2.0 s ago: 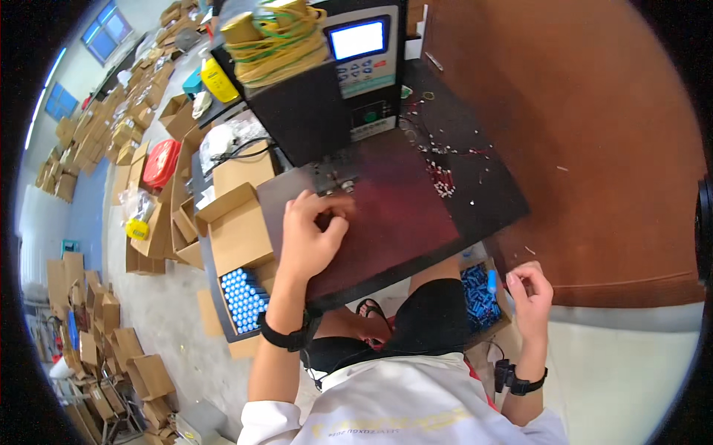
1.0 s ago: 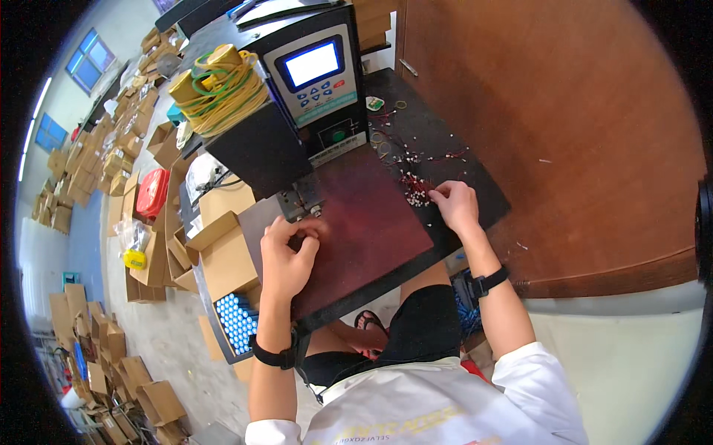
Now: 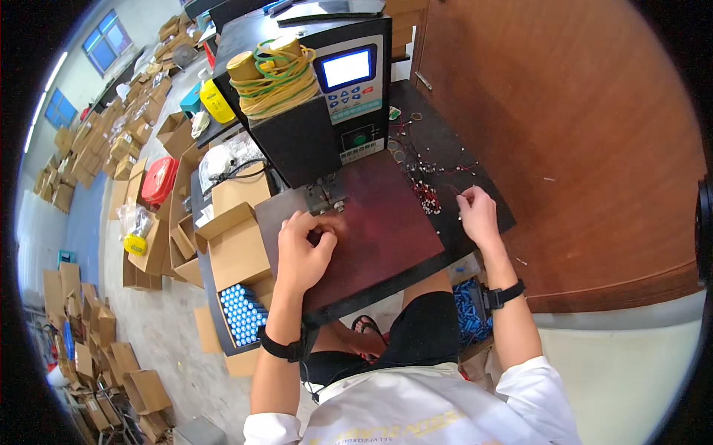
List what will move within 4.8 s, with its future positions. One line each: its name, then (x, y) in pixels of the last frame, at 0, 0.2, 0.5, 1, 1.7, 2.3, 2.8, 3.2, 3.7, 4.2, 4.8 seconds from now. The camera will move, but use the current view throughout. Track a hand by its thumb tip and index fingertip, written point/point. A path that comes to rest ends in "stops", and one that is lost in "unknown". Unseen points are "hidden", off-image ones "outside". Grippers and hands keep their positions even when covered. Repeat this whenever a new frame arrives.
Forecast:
blue battery cell: hidden hidden hidden hidden (293, 254) (337, 215) (338, 215) (335, 219) (338, 216) stops
red and black wire leads: (457, 192) (474, 191) (489, 230) (427, 255) (393, 242) (396, 238) (394, 238) (391, 226) (356, 221) stops
left hand: (323, 235)/(331, 225) (325, 235)/(332, 224) (279, 260)/(283, 247) (248, 293)/(240, 288) (290, 269)/(286, 251) (338, 226)/(329, 214) (341, 225)/(331, 212) (341, 227)/(324, 222) (345, 227)/(332, 226) stops
right hand: (460, 195)/(465, 196) (477, 195)/(477, 197) (497, 241)/(499, 241) (445, 264)/(448, 261) (408, 252)/(406, 249) (411, 248)/(411, 242) (410, 247)/(409, 243) (407, 237)/(409, 233) (365, 229)/(368, 223) stops

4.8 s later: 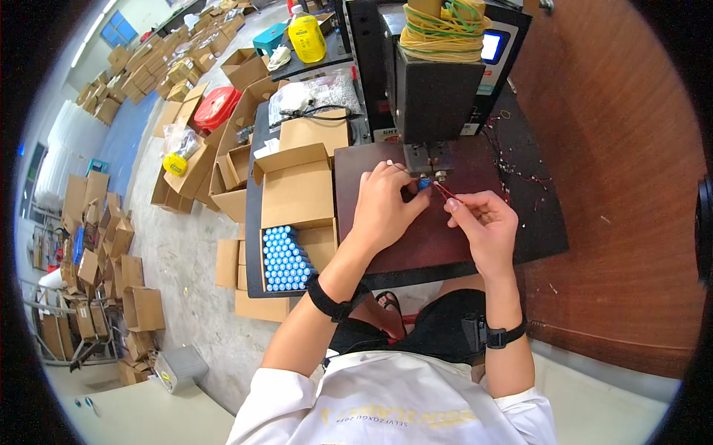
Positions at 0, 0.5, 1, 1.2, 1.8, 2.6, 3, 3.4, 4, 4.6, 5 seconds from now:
blue battery cell: (423, 184) (465, 234) hidden hidden hidden hidden hidden hidden hidden hidden hidden
blue battery cell: hidden hidden hidden hidden hidden (402, 193) (419, 182) (421, 183) (417, 189) (420, 183) (420, 184)
red and black wire leads: (446, 192) (500, 233) (538, 278) (548, 290) (467, 214) (467, 223) (467, 220) (466, 219) (469, 207) (437, 188) (436, 190)
left hand: (425, 194)/(413, 190) (409, 207)/(413, 193) (316, 269)/(314, 264) (310, 273)/(306, 270) (318, 270)/(316, 262) (403, 205)/(395, 190) (419, 194)/(408, 180) (420, 194)/(405, 183) (420, 196)/(404, 181) (422, 194)/(413, 188) (420, 195)/(414, 180)
right hand: (453, 204)/(454, 199) (504, 243)/(507, 240) (548, 325)/(547, 328) (551, 303)/(546, 305) (480, 226)/(483, 231) (477, 234)/(483, 238) (476, 231)/(482, 234) (475, 230)/(480, 234) (478, 220)/(477, 229) (450, 193)/(448, 206) (448, 195)/(446, 207)

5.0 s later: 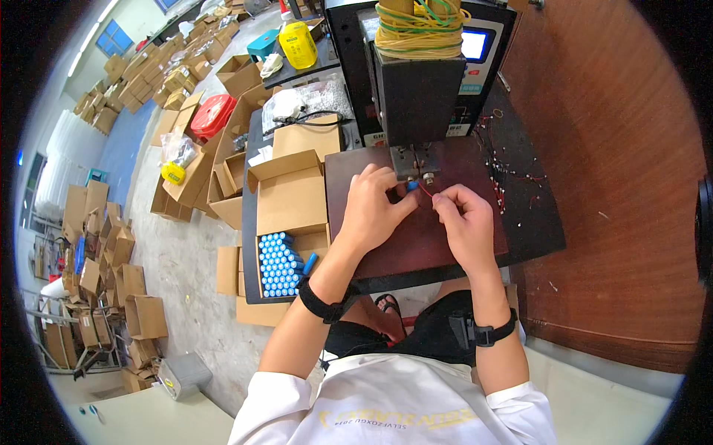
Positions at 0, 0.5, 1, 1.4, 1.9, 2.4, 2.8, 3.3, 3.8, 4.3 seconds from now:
blue battery cell: (411, 186) (413, 185) (525, 313) hidden hidden hidden hidden hidden hidden hidden
red and black wire leads: (427, 191) (429, 191) (537, 311) hidden hidden hidden hidden hidden hidden hidden
red and black wire leads: hidden hidden hidden hidden (491, 193) (521, 186) (540, 203) (465, 264) (483, 250) (486, 207)
left hand: (411, 197)/(405, 183) (416, 198)/(402, 192) (396, 204)/(409, 194) (384, 201)/(395, 192) (387, 200)/(397, 193) (388, 200)/(398, 193) (396, 202)/(405, 193) (449, 272)/(449, 247) (404, 273)/(405, 259) (310, 260)/(304, 252)
right hand: (438, 197)/(438, 209) (440, 196)/(439, 208) (542, 304)/(547, 308) (511, 217)/(513, 215) (496, 199)/(499, 203) (530, 195)/(530, 194) (550, 215)/(553, 211) (484, 273)/(489, 268) (496, 257)/(499, 251) (500, 214)/(500, 210)

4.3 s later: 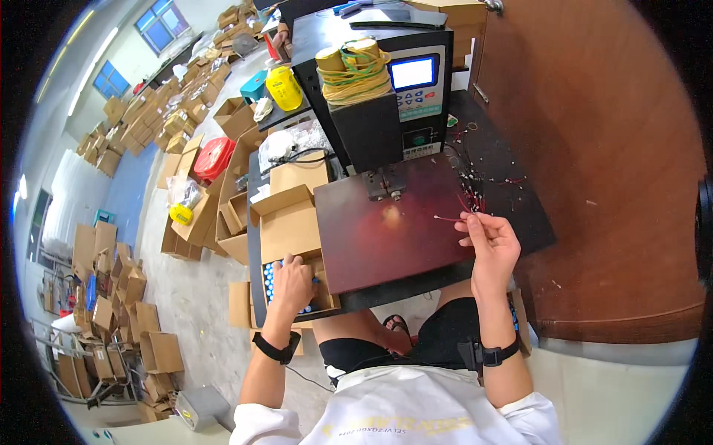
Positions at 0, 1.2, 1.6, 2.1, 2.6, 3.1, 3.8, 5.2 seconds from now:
red and black wire leads: (460, 215) (452, 210) (453, 211) (451, 209) (452, 207) (418, 196) (414, 192) (522, 259)
left hand: (313, 284)/(307, 277) (397, 213)/(387, 210) (397, 213)/(390, 201) (395, 211)/(390, 200) (393, 211)/(377, 200) (394, 212)/(382, 211) (395, 214)/(387, 211) (300, 275)/(291, 270)
right hand: (473, 218)/(474, 215) (466, 215)/(467, 209) (468, 216)/(470, 212) (467, 215)/(468, 210) (466, 213)/(468, 208) (430, 206)/(433, 201) (425, 205)/(428, 201) (533, 268)/(537, 265)

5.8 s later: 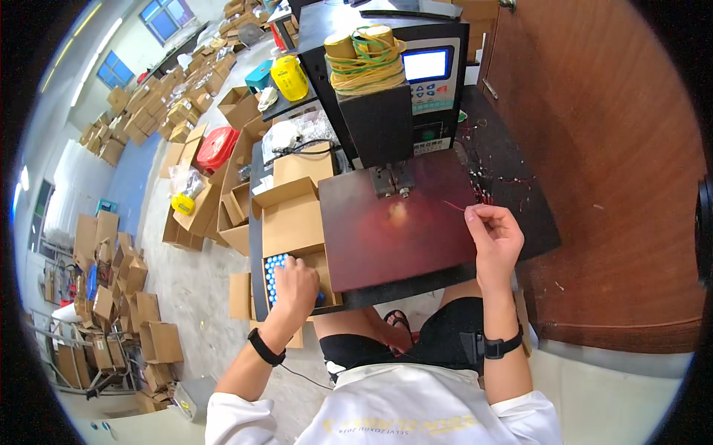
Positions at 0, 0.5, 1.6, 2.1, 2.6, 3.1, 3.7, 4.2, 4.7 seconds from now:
blue battery cell: hidden (315, 236) (396, 201) (395, 200) (396, 200) (395, 204) (400, 200) stops
red and black wire leads: (456, 207) (453, 205) (450, 199) (452, 199) (451, 199) (447, 200) (419, 199) stops
left hand: (309, 282)/(303, 281) (316, 251)/(317, 237) (396, 210)/(391, 200) (397, 210)/(390, 199) (399, 211)/(391, 196) (401, 210)/(385, 197) (404, 210)/(394, 205) stops
right hand: (470, 213)/(476, 209) (468, 215)/(477, 214) (465, 209)/(472, 214) (465, 209)/(473, 214) (465, 208)/(472, 213) (462, 209)/(472, 210) (429, 204)/(437, 204) (428, 204)/(436, 205) (432, 210)/(439, 209)

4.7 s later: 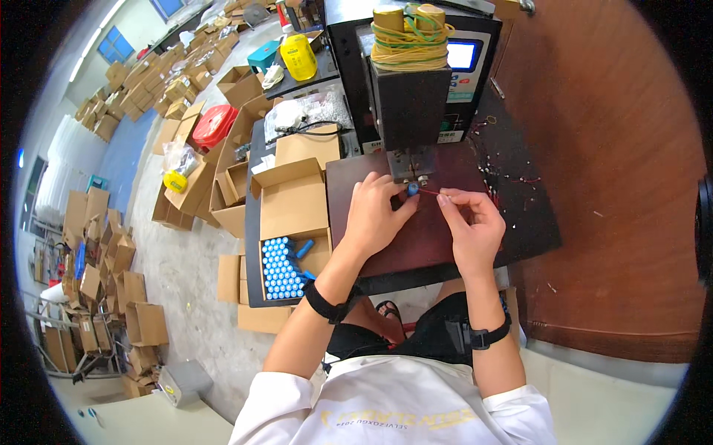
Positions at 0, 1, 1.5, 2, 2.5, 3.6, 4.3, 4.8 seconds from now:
blue battery cell: hidden hidden hidden (294, 234) (316, 221) (399, 196) (407, 188) (407, 188)
red and black wire leads: hidden hidden hidden (501, 199) (528, 186) (464, 215) (459, 212) (458, 211)
left hand: (414, 202)/(405, 194) (299, 253)/(297, 250) (303, 254)/(301, 245) (290, 246)/(291, 228) (320, 235)/(317, 218) (408, 200)/(395, 200) (412, 197)/(403, 194) (412, 196)/(402, 194)
right hand: (444, 200)/(452, 200) (499, 208)/(506, 208) (486, 209)/(492, 210) (504, 207)/(508, 205) (533, 198)/(535, 195) (475, 228)/(491, 221) (470, 227)/(488, 220) (469, 227)/(486, 220)

